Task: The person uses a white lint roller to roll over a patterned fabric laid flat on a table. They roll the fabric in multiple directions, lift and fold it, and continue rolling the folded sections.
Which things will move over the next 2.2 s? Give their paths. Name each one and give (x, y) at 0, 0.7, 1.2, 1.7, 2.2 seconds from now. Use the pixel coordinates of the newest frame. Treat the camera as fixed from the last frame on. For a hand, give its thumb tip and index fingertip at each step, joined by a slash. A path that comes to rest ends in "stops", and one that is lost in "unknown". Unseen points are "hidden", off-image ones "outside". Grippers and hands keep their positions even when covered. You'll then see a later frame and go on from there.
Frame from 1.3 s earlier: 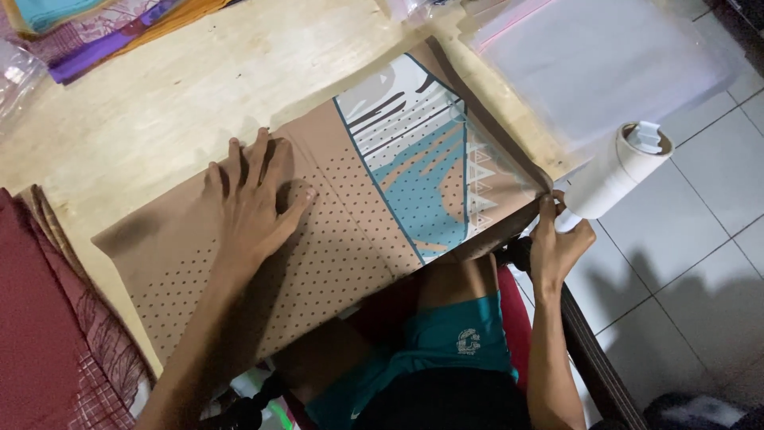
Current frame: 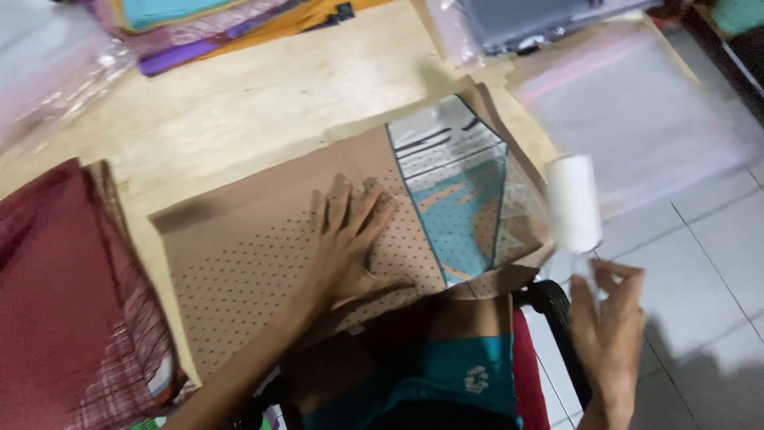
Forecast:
white lint roller: (575, 215) (337, 243) (240, 314) (198, 200) (210, 206)
left hand: (412, 293)/(395, 200) (318, 385)/(287, 352) (269, 386)/(235, 365) (276, 380)/(240, 362) (202, 301)/(185, 274)
right hand: (577, 280)/(596, 267) (390, 285)/(384, 255) (287, 301)/(271, 288) (238, 200)/(236, 186) (262, 261)/(240, 254)

